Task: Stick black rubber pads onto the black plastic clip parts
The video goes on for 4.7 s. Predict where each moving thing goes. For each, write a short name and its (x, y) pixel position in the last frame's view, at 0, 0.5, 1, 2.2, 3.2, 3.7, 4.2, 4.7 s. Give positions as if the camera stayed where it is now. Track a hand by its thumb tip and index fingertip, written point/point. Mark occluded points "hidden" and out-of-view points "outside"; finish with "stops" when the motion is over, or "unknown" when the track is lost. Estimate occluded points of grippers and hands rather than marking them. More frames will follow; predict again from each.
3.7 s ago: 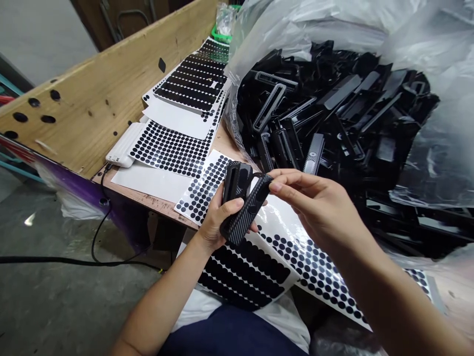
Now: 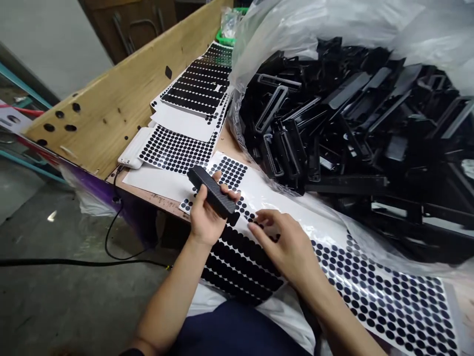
black plastic clip: (213, 194) (215, 196) (234, 204) (235, 203) (237, 205) (239, 208) stops
round black rubber pad: hidden hidden (254, 204) (236, 202) (237, 204) hidden hidden hidden
oval black rubber pad: hidden hidden hidden hidden (266, 195) (250, 189) stops
left hand: (206, 182)/(221, 174) (210, 188)/(232, 180) (230, 197)/(246, 197) (230, 197)/(244, 191) (229, 196)/(247, 189) (235, 201)/(250, 186) (236, 201)/(250, 186) (243, 206)/(250, 184)
right hand: (250, 222)/(252, 220) (259, 215)/(258, 216) (250, 206)/(254, 210) (234, 200)/(241, 207) (265, 193)/(267, 196) (254, 186)/(258, 190) (249, 186)/(256, 190) (256, 187)/(255, 189)

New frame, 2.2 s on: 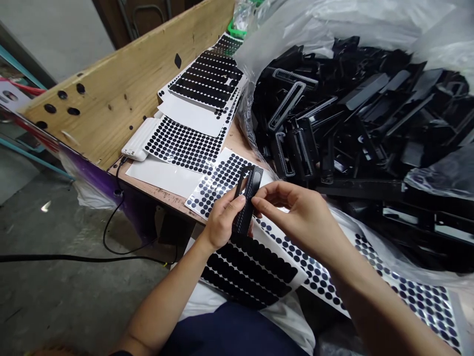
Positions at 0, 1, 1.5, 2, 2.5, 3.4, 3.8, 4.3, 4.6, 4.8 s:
black plastic clip: (247, 201) (249, 203) (252, 206) (252, 206) (252, 207) (252, 206) (239, 193) (240, 193) (226, 184) (223, 184)
black plastic clip: hidden hidden hidden hidden hidden (325, 157) (335, 161) (251, 235) (246, 199) (242, 197)
oval black rubber pad: hidden (285, 193) (268, 187) (267, 187) (266, 187) (261, 186) (239, 172) (243, 175) (224, 170) (221, 170)
left hand: (244, 194)/(256, 189) (243, 193)/(259, 187) (249, 198)/(262, 184) (250, 199)/(262, 183) (258, 204)/(262, 181) (256, 201)/(257, 190) (246, 187)/(250, 172) (236, 184)/(254, 181) (249, 196)/(244, 181) (241, 192)/(240, 175)
right hand: (250, 198)/(255, 205) (285, 191)/(285, 194) (274, 183)/(275, 188) (268, 183)/(272, 188) (274, 185)/(272, 187) (304, 156)/(311, 151) (335, 164)/(338, 155) (264, 234)/(254, 234) (260, 160)/(252, 163) (261, 167)/(255, 173)

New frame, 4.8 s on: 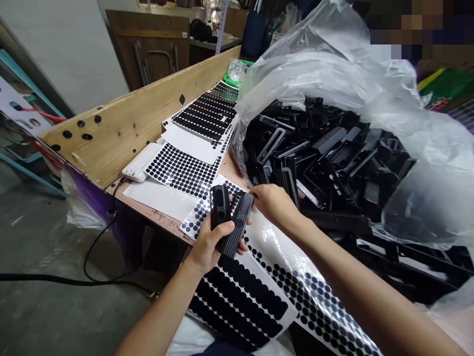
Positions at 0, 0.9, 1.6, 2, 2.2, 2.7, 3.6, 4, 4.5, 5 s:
black plastic clip: (220, 211) (219, 209) (222, 209) (222, 209) (222, 209) (221, 207) (202, 200) (216, 199) (218, 201) (236, 209)
black plastic clip: (237, 223) (237, 219) (242, 222) (242, 221) (241, 221) (240, 219) (211, 213) (229, 212) (235, 210) (248, 227)
round black rubber pad: hidden (258, 215) (246, 222) (245, 222) (245, 222) (242, 218) hidden hidden hidden hidden
oval black rubber pad: hidden hidden hidden hidden hidden hidden hidden hidden (236, 261) (265, 213)
left hand: (236, 219)/(235, 202) (237, 213)/(236, 204) (241, 218)/(232, 199) (240, 218)/(233, 203) (241, 218)/(232, 201) (237, 216)/(236, 202) (199, 202)/(221, 206) (219, 202)/(238, 208) (232, 205)/(240, 204) (245, 221)/(248, 210)
right hand: (253, 195)/(248, 200) (256, 211)/(259, 218) (244, 225)/(251, 227) (242, 225)/(250, 226) (239, 224)/(251, 227) (250, 213)/(259, 212) (238, 250)/(235, 233) (240, 247)/(238, 229) (246, 260)/(242, 264) (270, 210)/(272, 213)

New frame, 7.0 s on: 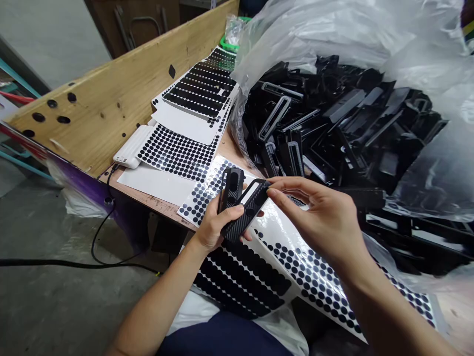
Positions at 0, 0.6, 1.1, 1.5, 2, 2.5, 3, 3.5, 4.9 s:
black plastic clip: (231, 192) (229, 193) (221, 187) (228, 188) (211, 182) (211, 184) (210, 184) (210, 184) (203, 182)
black plastic clip: (245, 210) (245, 210) (237, 196) (244, 201) (218, 185) (219, 182) (219, 182) (219, 183) (211, 180)
black plastic clip: (351, 198) (351, 198) (346, 197) (262, 229) (232, 198) (233, 200) (233, 202) (232, 202) (220, 202)
oval black rubber pad: (261, 195) (260, 195) (243, 177) (256, 184) hidden hidden hidden hidden hidden
round black rubber pad: hidden hidden hidden hidden hidden (253, 197) (241, 201) (239, 200) (225, 198)
left hand: (245, 204)/(247, 189) (245, 204)/(245, 189) (240, 195)/(239, 181) (239, 195)/(240, 189) (223, 188)/(230, 187) (231, 194)/(233, 191) (231, 194)/(233, 192) (231, 193)/(235, 193) (216, 190)/(229, 194)
right hand: (268, 190)/(267, 190) (255, 192)/(257, 179) (340, 200)/(334, 194) (274, 226)/(252, 212) (242, 196)/(241, 201) (251, 193)/(255, 202) (240, 201)/(245, 206) (234, 202)/(242, 206) (261, 206)/(262, 209)

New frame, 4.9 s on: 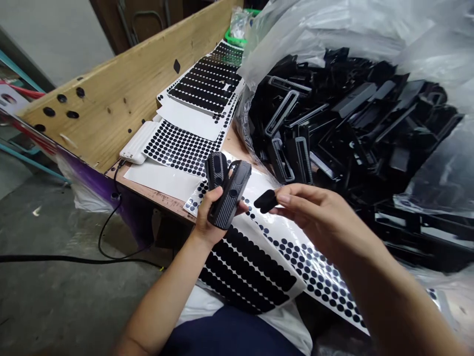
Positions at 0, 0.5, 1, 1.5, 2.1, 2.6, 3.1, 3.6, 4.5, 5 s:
black plastic clip: (211, 176) (213, 176) (222, 179) (220, 178) (220, 178) (219, 178) (222, 181) (408, 317) hidden hidden
black plastic clip: (219, 174) (221, 175) (232, 178) (230, 177) (229, 177) (229, 177) (233, 178) (420, 324) hidden hidden
black plastic clip: (230, 195) (235, 196) (241, 206) (239, 204) (238, 204) (236, 204) (240, 206) (431, 335) hidden hidden
oval black rubber pad: (264, 199) (263, 192) (262, 185) (257, 183) (255, 185) (253, 186) hidden hidden hidden hidden
oval black rubber pad: (269, 205) (248, 204) (255, 211) (254, 209) (253, 209) (253, 209) (256, 210) (272, 207) hidden hidden
left hand: (225, 185)/(236, 189) (230, 187)/(241, 191) (237, 194)/(248, 199) (234, 192)/(248, 203) (235, 193)/(243, 201) (234, 192)/(245, 199) (240, 195)/(246, 184) (245, 186)/(254, 167) (231, 190)/(244, 169) (247, 188)/(252, 180)
right hand: (271, 199)/(271, 203) (252, 206)/(253, 209) (277, 174)/(272, 180) (263, 178)/(264, 184) (259, 179)/(259, 182) (256, 182)/(258, 181) (250, 179)/(259, 153) (399, 336)/(368, 284) (265, 205)/(261, 210) (313, 168)/(362, 128)

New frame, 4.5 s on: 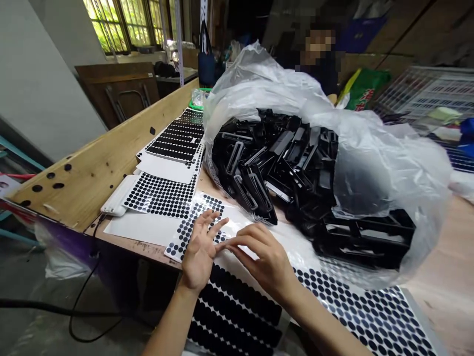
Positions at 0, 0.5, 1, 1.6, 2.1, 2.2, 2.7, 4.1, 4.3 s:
black plastic clip: hidden (264, 195) (274, 221) (228, 239) stops
left hand: (201, 234)/(212, 211) (216, 228)/(223, 219) (228, 233)/(230, 220) (233, 242)/(233, 219) (239, 245)/(233, 216) stops
right hand: (233, 242)/(231, 246) (263, 203)/(286, 170) (277, 228)/(285, 190) (254, 206)/(257, 204) (241, 223)/(246, 226) (240, 222)/(246, 227) (239, 223)/(244, 226) (241, 222)/(241, 224) (242, 222)/(240, 218)

